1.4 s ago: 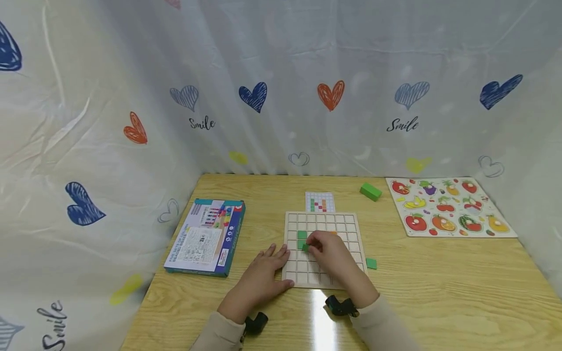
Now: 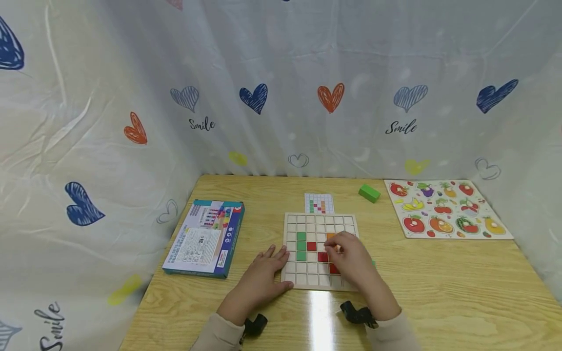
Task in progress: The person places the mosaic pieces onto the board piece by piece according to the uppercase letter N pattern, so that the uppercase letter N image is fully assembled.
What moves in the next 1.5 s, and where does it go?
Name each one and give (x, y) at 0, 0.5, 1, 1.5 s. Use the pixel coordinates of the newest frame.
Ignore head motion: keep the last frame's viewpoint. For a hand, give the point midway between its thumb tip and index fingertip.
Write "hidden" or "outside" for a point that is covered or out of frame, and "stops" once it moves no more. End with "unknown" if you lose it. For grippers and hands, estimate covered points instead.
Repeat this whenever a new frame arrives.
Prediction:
green square mosaic tile: (370, 265) (370, 265) (372, 264) (349, 251)
right hand: (324, 248) (370, 264) (371, 265) (349, 251)

